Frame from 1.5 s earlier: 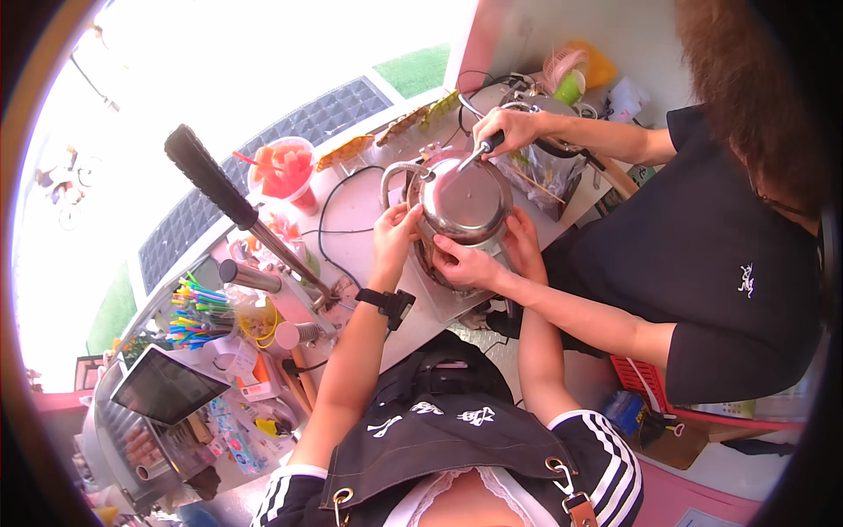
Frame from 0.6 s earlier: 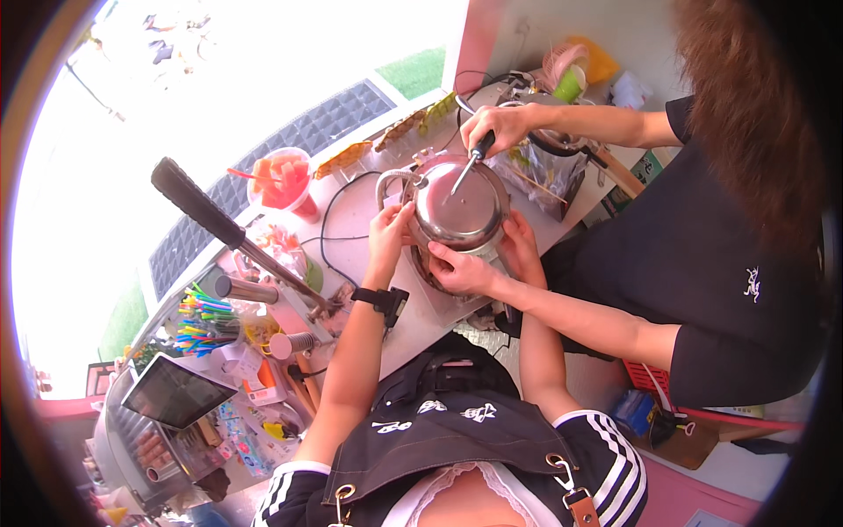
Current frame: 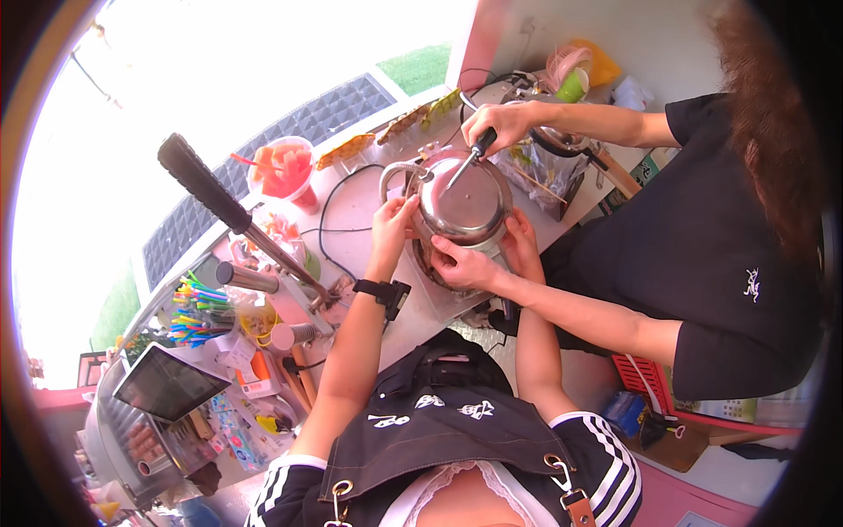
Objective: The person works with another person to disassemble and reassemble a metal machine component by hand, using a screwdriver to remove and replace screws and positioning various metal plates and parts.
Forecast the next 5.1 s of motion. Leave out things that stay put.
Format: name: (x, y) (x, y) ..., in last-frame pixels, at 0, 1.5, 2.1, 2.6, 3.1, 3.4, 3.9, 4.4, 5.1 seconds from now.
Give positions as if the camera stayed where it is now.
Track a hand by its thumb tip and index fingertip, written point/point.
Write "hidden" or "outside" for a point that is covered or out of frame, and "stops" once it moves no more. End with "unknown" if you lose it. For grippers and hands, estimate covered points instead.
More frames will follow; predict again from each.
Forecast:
left hand: (413, 194)/(417, 201) (411, 194)/(416, 200) (412, 195)/(416, 199) (413, 194)/(417, 198) (412, 195)/(416, 200) (411, 193)/(416, 199) (414, 189)/(420, 196) (411, 192)/(417, 197) (437, 195)/(417, 190)
right hand: (506, 216)/(501, 202) (506, 216)/(502, 202) (507, 216)/(502, 201) (506, 215)/(502, 204) (507, 224)/(503, 216) (521, 270)/(517, 268) (495, 302)/(495, 287) (447, 254)/(492, 216) (440, 255)/(485, 212)

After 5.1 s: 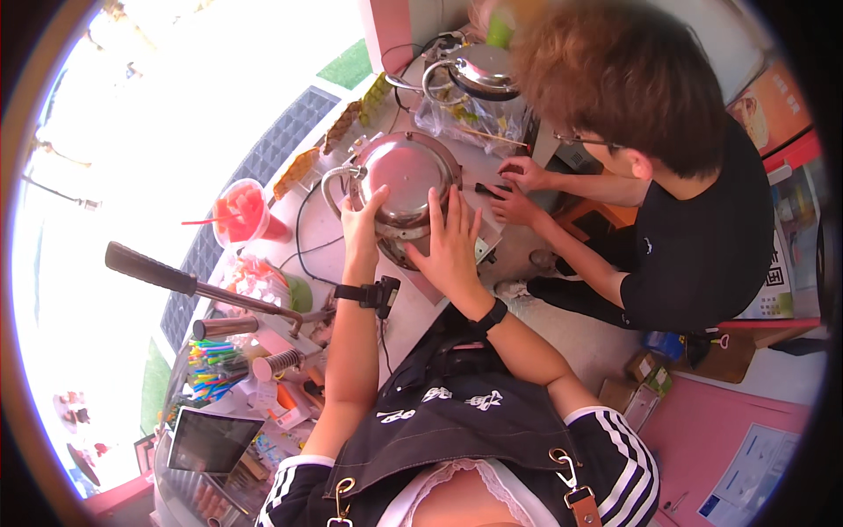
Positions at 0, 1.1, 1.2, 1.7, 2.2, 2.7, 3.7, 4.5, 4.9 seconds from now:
right hand: (409, 242)/(436, 185) (463, 191)/(457, 191) (460, 192)/(455, 191) (459, 193)/(455, 189) (462, 194)/(458, 188) stops

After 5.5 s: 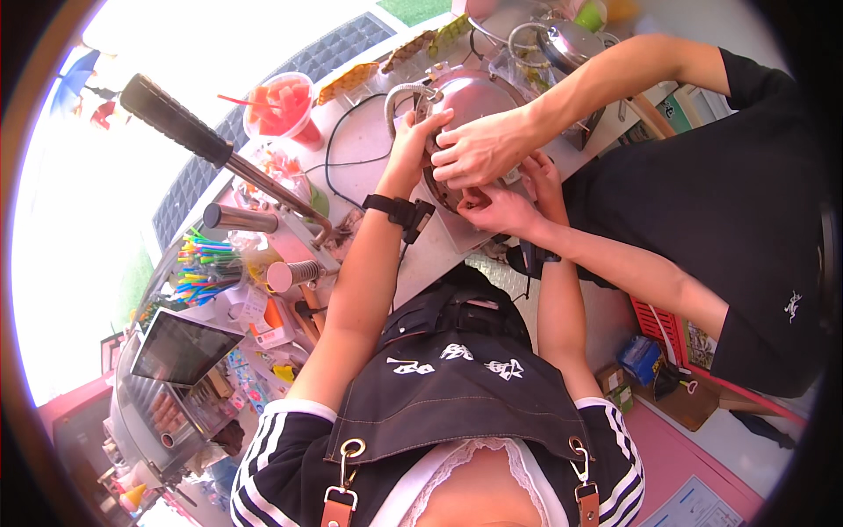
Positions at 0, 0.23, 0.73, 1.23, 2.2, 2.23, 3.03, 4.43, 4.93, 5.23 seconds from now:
left hand: (447, 108)/(431, 110) (447, 108)/(430, 111) (448, 108)/(430, 113) (447, 108)/(431, 111) (445, 111)/(434, 111) (445, 112)/(435, 111) (462, 130)/(434, 125) stops
right hand: (523, 154)/(518, 147) (523, 154)/(518, 147) (522, 155)/(519, 148) (522, 154)/(519, 148) (485, 180)/(504, 143) (477, 182)/(496, 143) (457, 194)/(475, 145) (483, 237)/(478, 218) (485, 242)/(480, 227) (485, 242)/(480, 229)

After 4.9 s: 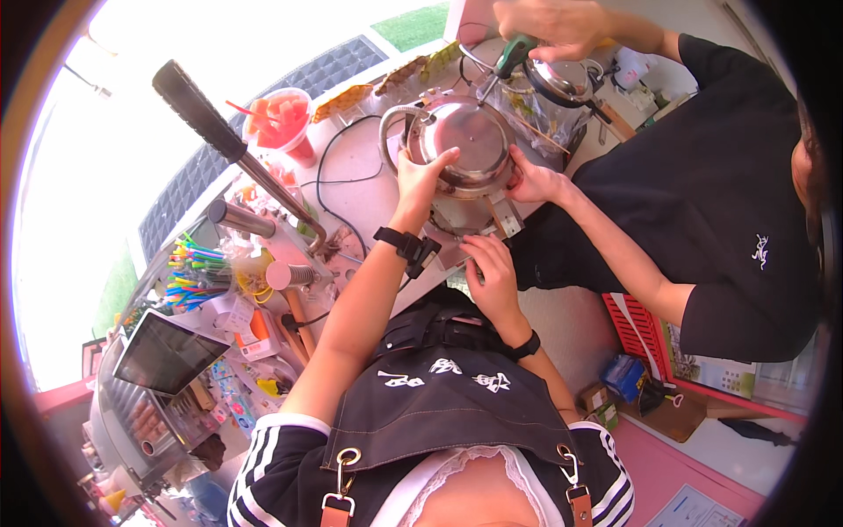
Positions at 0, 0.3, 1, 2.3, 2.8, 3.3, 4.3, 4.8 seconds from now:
right hand: (471, 258)/(466, 243) (471, 258)/(466, 245) (466, 254)/(460, 245) (461, 255)/(456, 249) stops

